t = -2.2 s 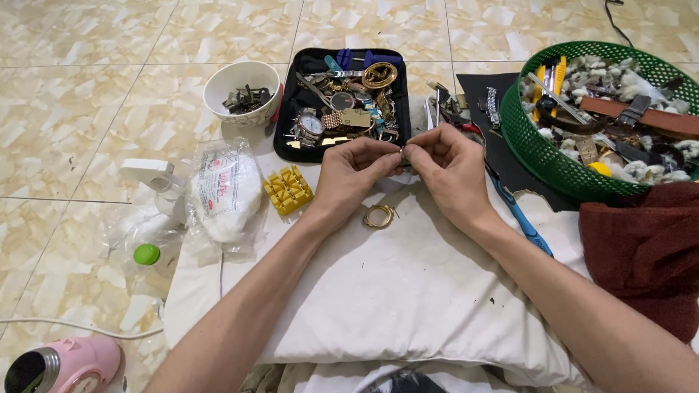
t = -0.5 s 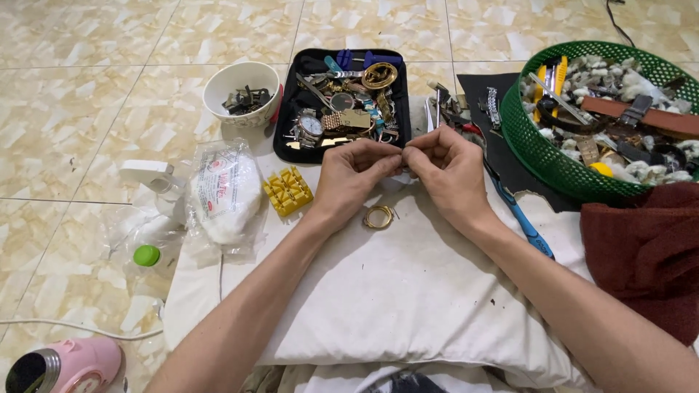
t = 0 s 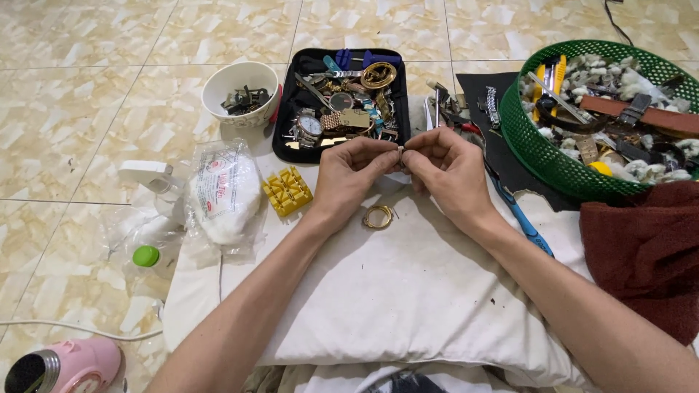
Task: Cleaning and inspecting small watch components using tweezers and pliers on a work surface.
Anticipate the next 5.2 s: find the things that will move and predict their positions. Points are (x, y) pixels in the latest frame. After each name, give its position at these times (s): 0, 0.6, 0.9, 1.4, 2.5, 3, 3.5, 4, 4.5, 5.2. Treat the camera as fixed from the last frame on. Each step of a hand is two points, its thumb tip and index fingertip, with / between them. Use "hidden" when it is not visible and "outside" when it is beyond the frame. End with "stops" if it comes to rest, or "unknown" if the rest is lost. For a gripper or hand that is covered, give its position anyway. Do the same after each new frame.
right hand: (408, 159)/(406, 147) (411, 154)/(407, 143) (411, 153)/(409, 144) (413, 151)/(412, 141) (415, 148)/(414, 141) (408, 154)/(406, 146) (410, 156)/(406, 148) (412, 154)/(410, 144) (419, 149)/(418, 140) (407, 161)/(405, 150)

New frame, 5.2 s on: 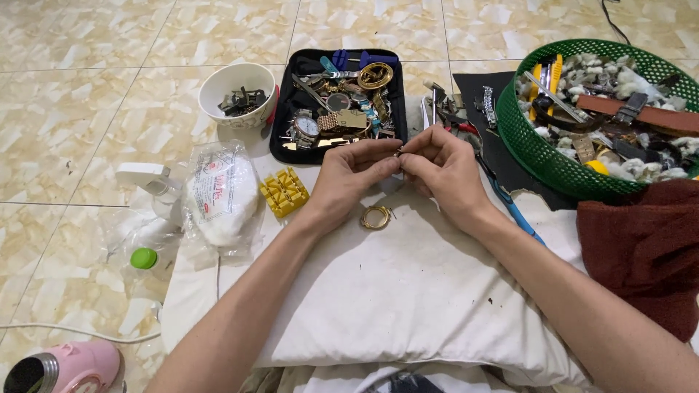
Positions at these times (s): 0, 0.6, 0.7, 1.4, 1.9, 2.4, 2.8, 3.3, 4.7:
left hand: (402, 163)/(402, 143) (393, 157)/(397, 143) (394, 155)/(394, 142) (394, 157)/(393, 143) (394, 158)/(395, 144) (395, 159)/(396, 144) (395, 157)/(396, 142) (394, 159)/(395, 143) (389, 153)/(390, 145)

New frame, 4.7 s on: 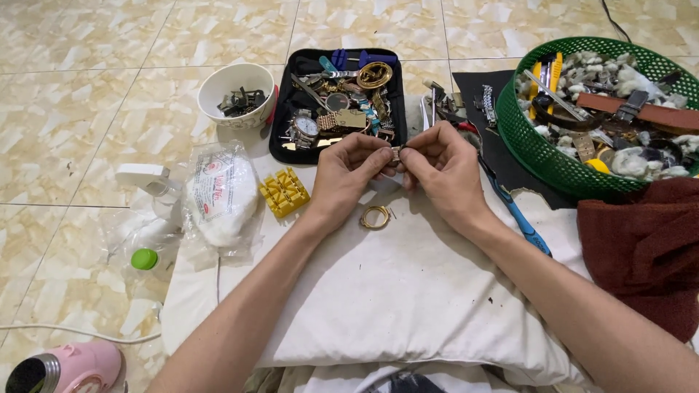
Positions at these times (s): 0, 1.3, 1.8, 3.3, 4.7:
left hand: (388, 153)/(389, 145) (398, 169)/(397, 150) (394, 158)/(392, 143) (389, 162)/(390, 153) (396, 166)/(395, 158)

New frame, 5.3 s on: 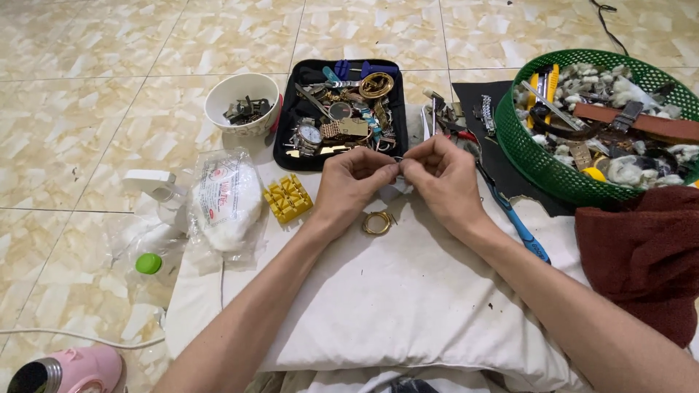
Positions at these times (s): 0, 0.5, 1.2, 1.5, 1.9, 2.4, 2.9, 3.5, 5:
small metal watch clasp: (399, 163) (399, 164) (396, 162) (383, 156) (372, 159) (373, 161) hidden hidden hidden
steel tweezers: hidden hidden hidden hidden hidden hidden (414, 171) (402, 170) (435, 189)
left hand: (394, 173)/(395, 162) (393, 166)/(392, 158) (395, 166)/(393, 156) (377, 155)/(380, 146) (364, 152)/(372, 149) (353, 146)/(360, 142) (401, 181)/(395, 177) (399, 177)/(406, 161) (420, 177)/(426, 171)
right hand: (406, 168)/(404, 158) (409, 161)/(408, 152) (403, 163)/(401, 155) (409, 163)/(407, 155) (400, 171)/(395, 164) (402, 169)/(397, 163) (450, 136)/(456, 131) (420, 185)/(407, 181) (437, 150)/(427, 142)

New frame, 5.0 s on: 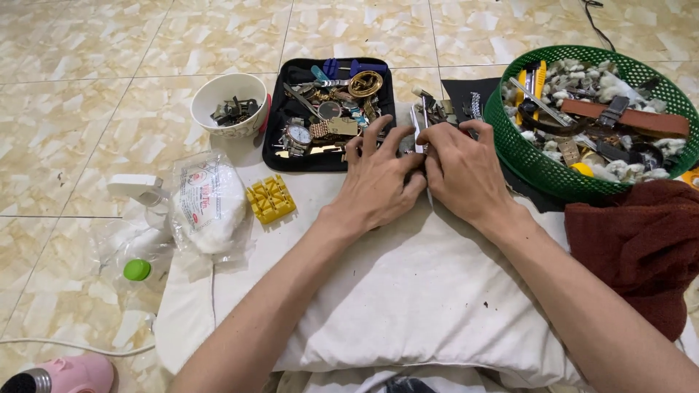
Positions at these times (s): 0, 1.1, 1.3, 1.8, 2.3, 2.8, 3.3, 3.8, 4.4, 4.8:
red-handled pliers: (436, 116) (436, 116) (436, 116) (440, 139) (440, 138) (441, 137) (439, 139) (443, 138) (449, 129) (455, 126)
left hand: (413, 176)/(419, 169) (422, 162)/(425, 152) (421, 164)/(428, 159) (419, 152)/(425, 144) (420, 144)/(425, 136) (423, 141)/(423, 138) (421, 146)/(420, 142) (425, 150)/(426, 145) (430, 151)/(428, 150) (422, 145)/(424, 147)
right hand: (430, 148)/(420, 141) (448, 145)/(430, 142) (456, 135)/(433, 143) (461, 130)/(447, 139) (445, 152)/(443, 148) (438, 152)/(440, 152) (450, 143)/(447, 149) (432, 161)/(442, 161) (445, 142)/(453, 147) (448, 143)/(453, 146)

